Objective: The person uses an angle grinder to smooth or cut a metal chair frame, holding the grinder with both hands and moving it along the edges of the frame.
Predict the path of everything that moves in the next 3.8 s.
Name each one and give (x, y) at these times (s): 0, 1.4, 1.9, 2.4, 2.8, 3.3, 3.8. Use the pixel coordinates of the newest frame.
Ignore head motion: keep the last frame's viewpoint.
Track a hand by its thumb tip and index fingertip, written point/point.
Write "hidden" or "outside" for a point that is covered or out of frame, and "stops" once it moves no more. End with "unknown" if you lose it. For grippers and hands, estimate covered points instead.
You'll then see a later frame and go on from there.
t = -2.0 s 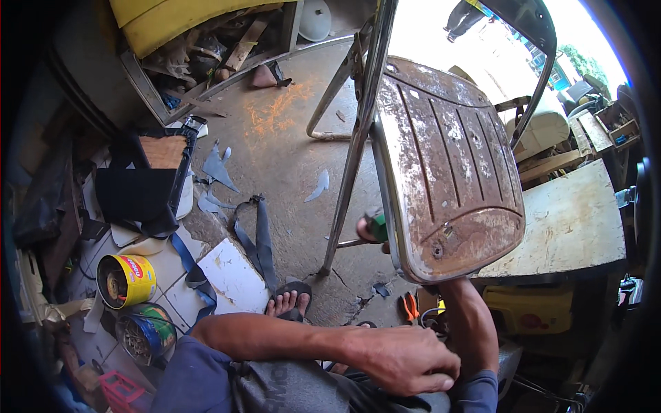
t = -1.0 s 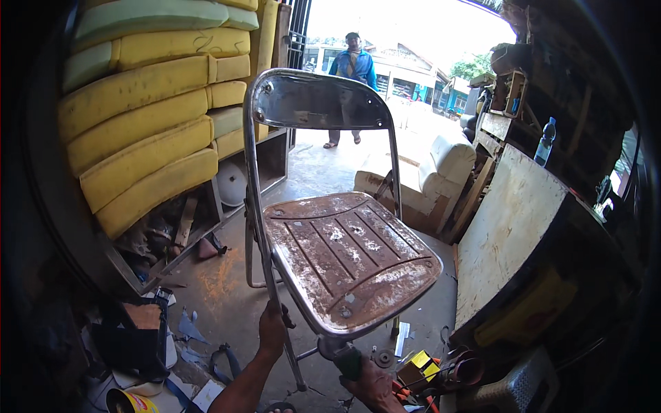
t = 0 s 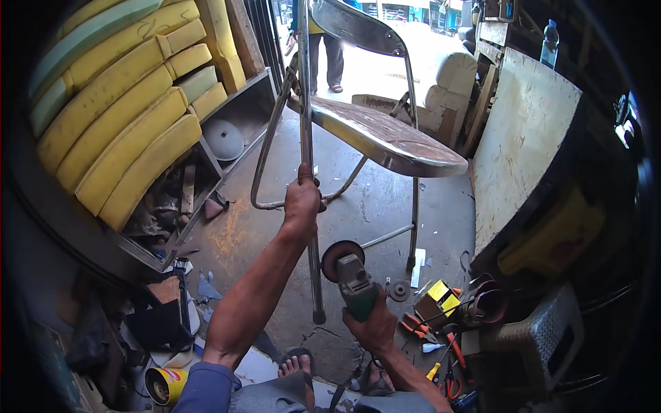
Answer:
rusty metal folding chair: (372, 136) (378, 136) (376, 127) (317, 191) (270, 189) (272, 188) (293, 178)
green angle grinder: (356, 287) (373, 273) (461, 288) (451, 299) (401, 281) (386, 274) (389, 273)
left hand: (303, 161)/(317, 184) (312, 160)/(327, 183) (346, 135)/(354, 161) (300, 156)/(314, 165) (284, 153)/(296, 163) (290, 153)/(303, 169) (283, 160)/(293, 176)
right hand: (348, 310)/(378, 282) (366, 300)/(395, 270) (442, 306)/(464, 292) (438, 313)/(455, 296) (394, 296)/(404, 281) (380, 279)/(387, 269) (386, 280)/(385, 268)

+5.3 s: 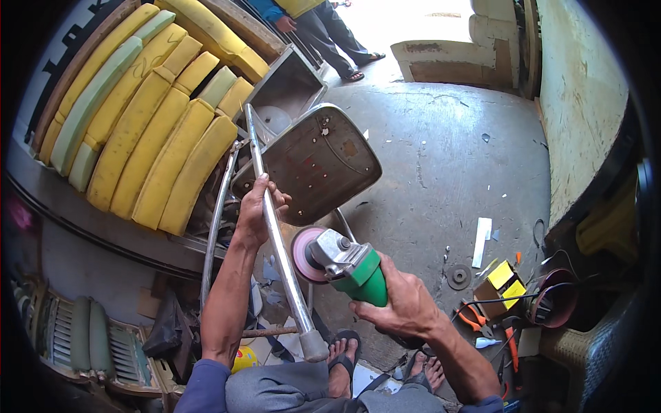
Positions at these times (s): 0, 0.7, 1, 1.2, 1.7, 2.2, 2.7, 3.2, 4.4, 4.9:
rusty metal folding chair: (308, 167) (314, 163) (326, 150) (311, 159) (300, 165) (314, 162) (316, 161) (320, 159) (315, 153) (322, 159)
green angle grinder: (353, 271) (387, 299) (389, 277) (397, 292) hidden hidden hidden hidden (418, 287) (421, 264)
left hand: (262, 174)/(273, 188) (270, 167)/(280, 178) (296, 150)/(305, 160) (295, 148)/(306, 158) (330, 129)/(339, 145) (358, 113)/(341, 129) (359, 112)/(343, 126) (358, 113)/(343, 125) (359, 107)/(345, 120) (358, 112)/(343, 126)
right hand: (359, 303)/(373, 252) (379, 315)/(398, 292) (374, 302)/(398, 275) (382, 309)/(402, 293) unknown

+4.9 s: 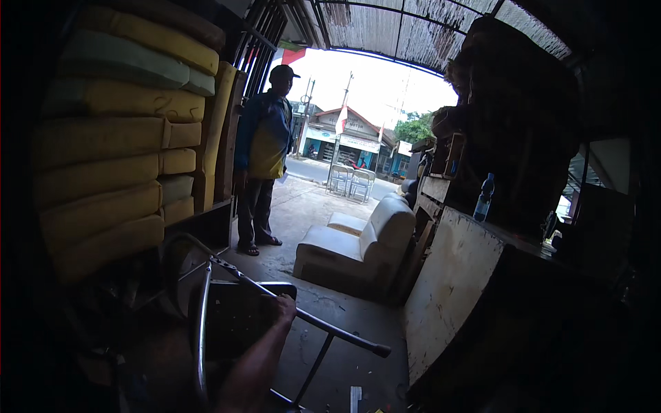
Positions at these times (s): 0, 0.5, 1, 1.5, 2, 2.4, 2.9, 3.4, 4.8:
green angle grinder: (334, 404) (338, 386) (339, 372) (403, 402) (451, 366) (434, 373) (425, 379) (427, 381) (421, 381)
left hand: (282, 295)/(263, 299) (283, 292)/(264, 297) (286, 292)/(266, 299) (282, 295)/(263, 303) outside/(451, 396) outside/(431, 409) (386, 385)/(395, 373) (357, 367)/(362, 359) (307, 347)/(301, 327)
right hand: outside (338, 408)/(355, 379) (334, 393)/(356, 364) (403, 404)/(388, 406) (452, 366)/(428, 369) (452, 366)/(427, 368) (447, 367)/(424, 369) stops

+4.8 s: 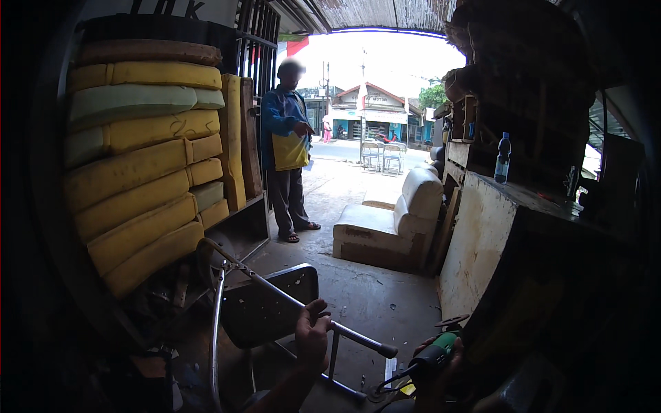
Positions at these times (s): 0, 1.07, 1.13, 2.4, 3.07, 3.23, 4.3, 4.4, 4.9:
rusty metal folding chair: (268, 306) (268, 306) (268, 306) (268, 306) (278, 296) (282, 292) (283, 333) (281, 333) (270, 330)
green angle grinder: (438, 351) (445, 352) (446, 350) (449, 356) (447, 356) (452, 355) (499, 379) (498, 378) (447, 361)
left hand: (328, 318)/(323, 300) (298, 308)/(292, 302) (300, 308)/(291, 302) (322, 312)/(308, 291) (225, 355)/(218, 354) (229, 307)/(220, 307) (317, 233)/(305, 225) (314, 234)/(306, 224) (402, 393)/(405, 364)
right hand: (463, 338)/(441, 339) (466, 336)/(443, 338) (465, 335)/(443, 337) (479, 341)/(455, 343) (477, 340)/(451, 342) (481, 342)/(457, 343) (523, 360)/(502, 354) (522, 359)/(501, 354) (479, 342)/(458, 346)

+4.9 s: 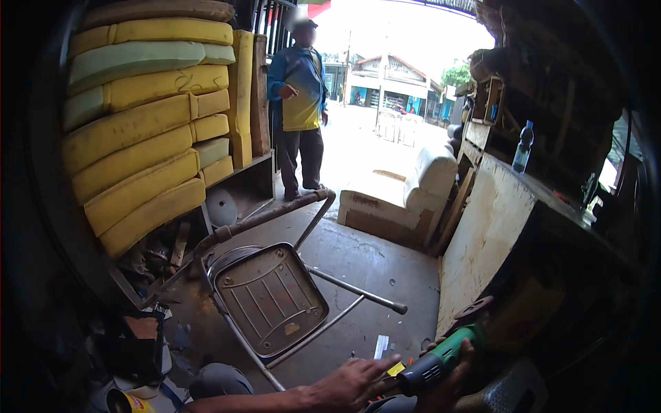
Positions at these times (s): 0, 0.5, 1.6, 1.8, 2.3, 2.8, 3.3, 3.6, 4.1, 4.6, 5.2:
green angle grinder: (442, 357) (402, 338) (417, 339) (412, 339) stops
left hand: (392, 384)/(400, 355) (366, 382)/(370, 352) (377, 376)/(381, 349) (375, 375)/(376, 347) stops
right hand: (477, 343)/(455, 343) (424, 326)/(407, 324) (437, 330)/(418, 325) (430, 330)/(413, 325) (429, 330)/(410, 323) stops

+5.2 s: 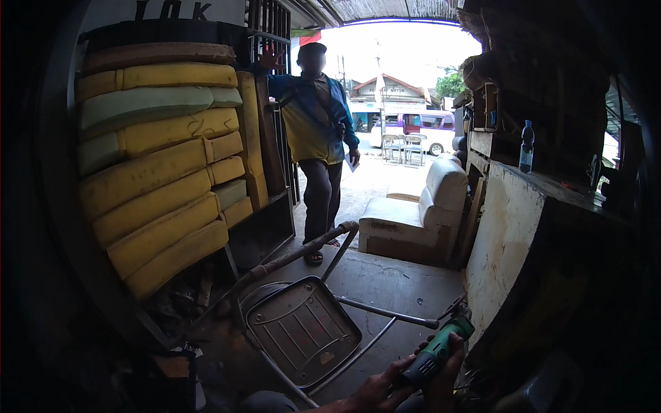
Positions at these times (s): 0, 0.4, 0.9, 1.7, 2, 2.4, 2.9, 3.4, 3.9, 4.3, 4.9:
green angle grinder: (439, 349) (439, 349) (439, 348) (431, 348) (433, 349) (422, 347) (429, 346) (427, 348) (426, 348) (429, 348) (432, 352)
left hand: (409, 390)/(410, 356) (408, 391)/(410, 357) (408, 389)/(410, 356) outside outside (359, 364)/(366, 335) (358, 344)/(348, 324) (390, 362)/(395, 352) (396, 389)/(397, 356) (399, 388)/(400, 355) (415, 389)/(412, 352)
right hand: (455, 335)/(438, 337) (456, 335)/(437, 338) (453, 334)/(437, 336) (450, 333)/(433, 335) (450, 334)/(433, 336) (439, 332)/(424, 334) (444, 333)/(428, 335) (441, 333)/(426, 335) (441, 334)/(426, 335) (443, 333)/(425, 335) (455, 328)/(434, 335)

